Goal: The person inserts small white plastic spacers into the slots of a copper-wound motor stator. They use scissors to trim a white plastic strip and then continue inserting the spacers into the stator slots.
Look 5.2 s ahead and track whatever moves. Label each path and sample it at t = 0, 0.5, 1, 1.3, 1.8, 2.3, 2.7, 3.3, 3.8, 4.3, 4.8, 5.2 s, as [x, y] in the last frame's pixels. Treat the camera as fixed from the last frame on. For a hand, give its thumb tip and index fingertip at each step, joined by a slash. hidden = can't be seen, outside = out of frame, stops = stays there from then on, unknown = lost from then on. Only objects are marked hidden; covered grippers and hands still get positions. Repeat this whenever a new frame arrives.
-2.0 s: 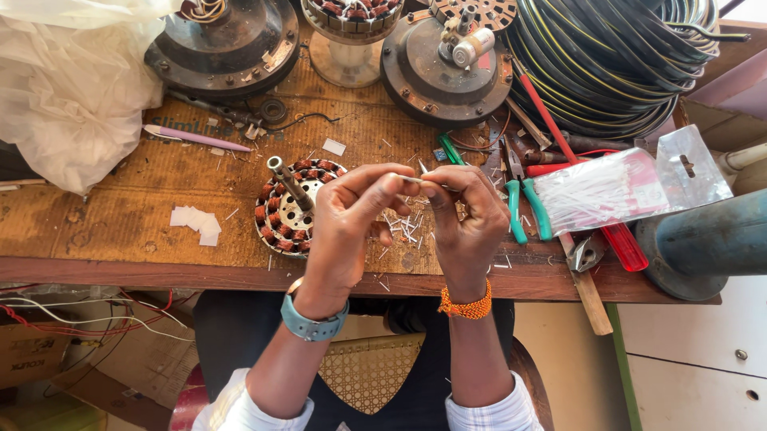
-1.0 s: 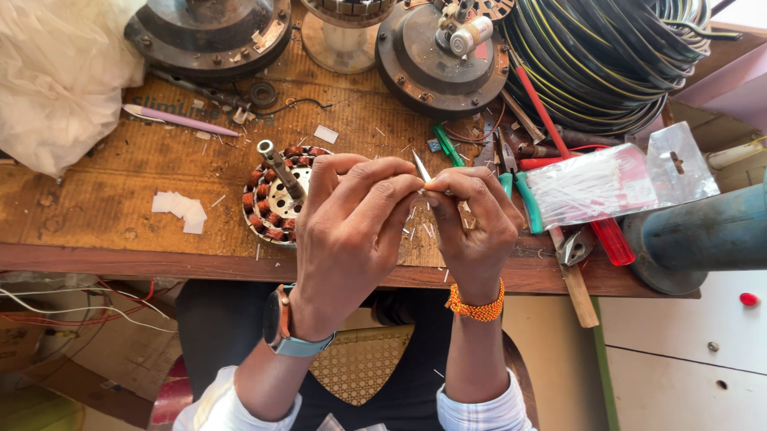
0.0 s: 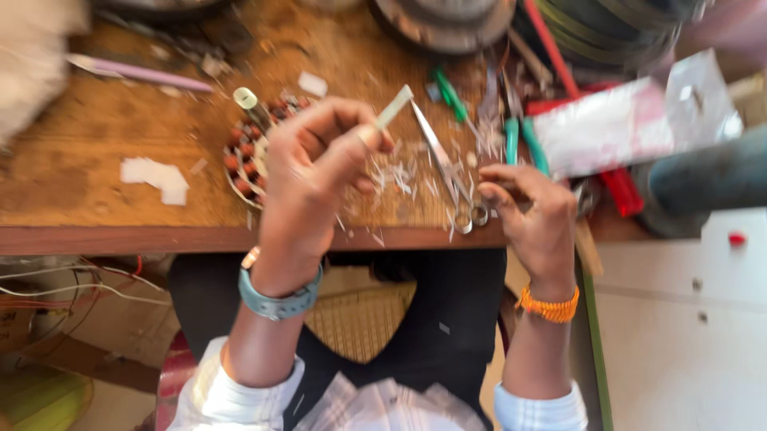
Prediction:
steel scissors: [447, 168] [465, 207] [538, 256] [491, 279] [489, 271] [500, 322] [501, 293] [487, 265] [476, 258] [602, 194] [591, 200] [617, 288]
white plastic sleeve strips: [392, 110] [433, 143] [472, 166] [500, 218] [502, 226] [481, 280] [475, 239] [465, 213] [459, 210] [412, 151] [425, 181] [455, 190]
left hand: [370, 134]/[380, 134] [413, 159]/[426, 162] [452, 180]/[448, 177] [474, 221]/[470, 214] [479, 228]/[472, 222] [478, 291]/[499, 279] [467, 241]/[467, 248] [454, 210]/[457, 216] [453, 211]/[461, 217] [407, 171]/[421, 168] [420, 195]/[439, 194] [469, 226]/[475, 169]
right hand: [476, 184]/[488, 169] [484, 235]/[491, 209] [501, 315]/[499, 279] [469, 361]/[462, 292] [469, 352]/[472, 316] [549, 421]/[494, 396] [562, 383]/[492, 370] [534, 356]/[472, 347] [521, 351]/[462, 339] [479, 240]/[470, 200] [449, 205]/[467, 192] [473, 206]/[508, 209]

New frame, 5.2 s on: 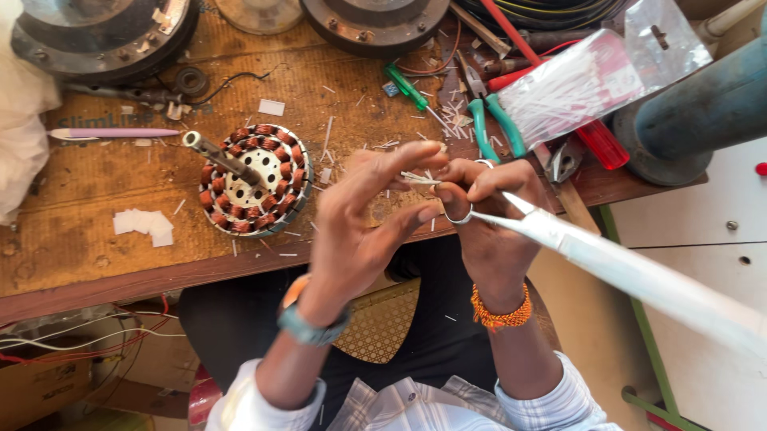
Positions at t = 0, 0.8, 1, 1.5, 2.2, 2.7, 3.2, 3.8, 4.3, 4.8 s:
steel scissors: [581, 248] [445, 222] [420, 259] [425, 238] [462, 195] [436, 152] stops
white plastic sleeve strips: [418, 180] [363, 137] [371, 142] [393, 152] [255, 182] [179, 134] [243, 149] [257, 180] [192, 180] [275, 203]
copper-wound motor stator with shaft: [255, 180] [255, 180] [255, 180] [255, 180] [255, 180] [255, 180] [270, 177] stops
left hand: [428, 213]/[424, 156] [361, 150]/[361, 134] [370, 155]/[368, 140] [387, 163]/[385, 149] [244, 176]/[243, 169] [170, 139]/[175, 123] [251, 155]/[249, 143] [252, 184]/[255, 173] [197, 183]/[216, 177] [277, 207]/[280, 197]
right hand: [439, 191]/[474, 188] [468, 302]/[404, 264] [464, 333]/[386, 305] [466, 318]/[394, 291] [444, 283]/[443, 249] [470, 174]/[461, 149] [363, 185]/[361, 172] [325, 143]/[317, 130] [330, 140]/[324, 143] [322, 199]/[322, 179]

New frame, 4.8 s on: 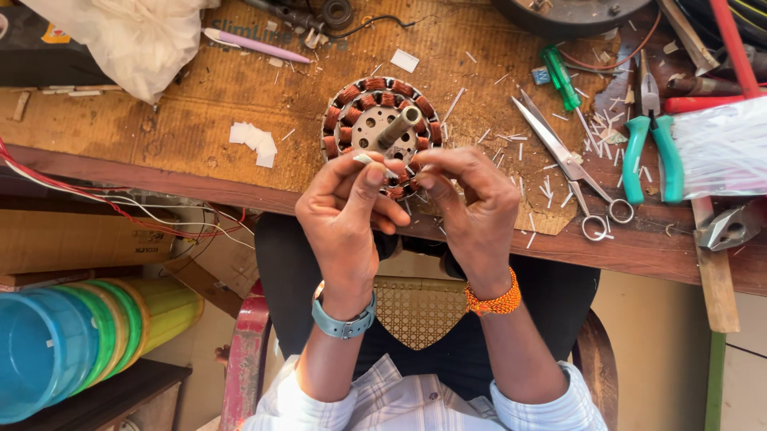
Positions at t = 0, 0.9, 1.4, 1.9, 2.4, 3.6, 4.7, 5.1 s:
white plastic sleeve strips: [373, 164] [374, 170] [374, 170] [376, 170] [375, 170] [386, 178] [390, 180] [397, 181]
left hand: [374, 169]/[379, 159] [372, 173]/[378, 167] [371, 172]/[377, 167] [373, 171]/[378, 168] [371, 173]/[377, 167] [387, 180]/[382, 174] [393, 183]/[388, 179] [407, 185]/[402, 176]
right hand: [420, 175]/[427, 154] [420, 184]/[487, 106] [414, 187]/[479, 113] [414, 186]/[467, 113] [413, 188]/[447, 139] [408, 189]/[414, 175] [423, 186]/[424, 174] [433, 179]/[428, 162]

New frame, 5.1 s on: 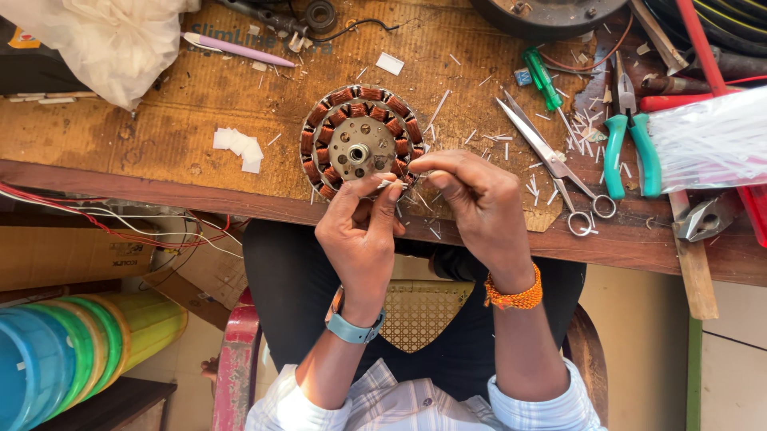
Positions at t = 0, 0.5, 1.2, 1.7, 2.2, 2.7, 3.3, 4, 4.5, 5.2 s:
white plastic sleeve strips: [386, 183] [374, 180] [383, 179] [399, 156] [411, 156] [417, 156] [414, 155] [403, 166] [418, 169] [346, 116]
left hand: [396, 187]/[391, 178] [379, 183]/[379, 172] [385, 179]/[378, 166] [397, 157]/[392, 142] [406, 156]/[404, 142] [406, 158]/[410, 136] [406, 153]/[412, 131] [402, 169]/[398, 159] [411, 177]/[406, 160] [348, 115]/[358, 112]
right hand: [422, 180]/[416, 163] [413, 187]/[417, 177] [409, 191]/[414, 178] [414, 174]/[416, 158] [418, 168]/[421, 157] [428, 171]/[430, 159] [424, 166]/[423, 153] [416, 174]/[403, 148] [419, 177]/[403, 155] [413, 113]/[402, 113]

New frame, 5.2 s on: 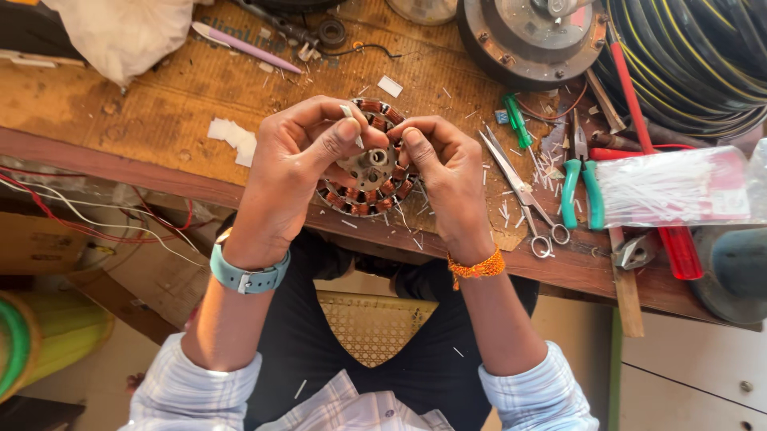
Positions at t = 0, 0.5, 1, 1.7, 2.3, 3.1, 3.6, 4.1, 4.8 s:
white plastic sleeve strips: [352, 125] [357, 104] [354, 115] [353, 119] [356, 130] [362, 136] [364, 135] [366, 134] [356, 131]
left hand: [355, 124]/[363, 123] [359, 102]/[361, 96] [357, 114]/[357, 107] [356, 120]/[357, 114] [360, 132]/[360, 124] [365, 138]/[365, 127] [367, 137]/[366, 127] [369, 136]/[369, 125] [359, 132]/[360, 123]
right hand: [407, 133]/[396, 132] [400, 144]/[392, 139] [383, 157]/[382, 149] [380, 159]/[380, 147] [379, 154]/[380, 144] [387, 153]/[389, 143] stops

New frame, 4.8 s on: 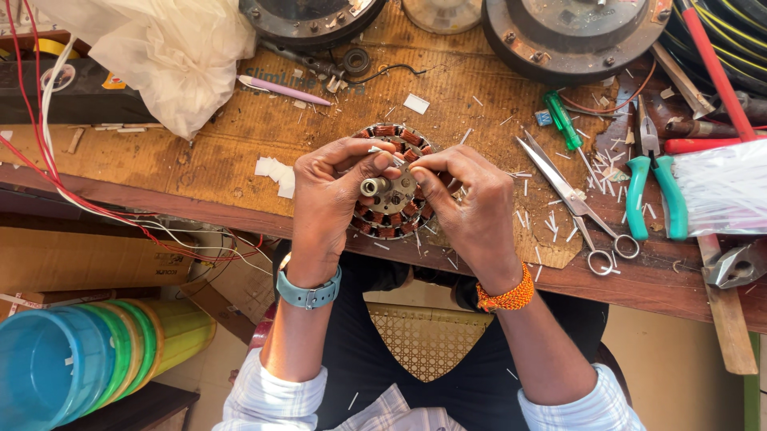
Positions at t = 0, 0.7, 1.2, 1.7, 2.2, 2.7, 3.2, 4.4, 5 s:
white plastic sleeve strips: [385, 154] [385, 153] [384, 153] [387, 153] [386, 153] [388, 154] [390, 152] [395, 119] hidden
left hand: [387, 155]/[389, 145] [387, 155]/[390, 146] [386, 154]/[389, 147] [388, 155]/[389, 144] [386, 155]/[388, 145] [388, 155]/[392, 146] [395, 154]/[398, 148] [398, 119]/[401, 102] [401, 153]/[413, 140]
right hand: [414, 171]/[417, 163] [413, 169]/[414, 163] [415, 173]/[419, 165] [411, 168]/[417, 168] [412, 170]/[417, 165] [411, 169]/[415, 157] [415, 161]/[418, 160] [422, 159]/[424, 161] [418, 155]/[423, 158]

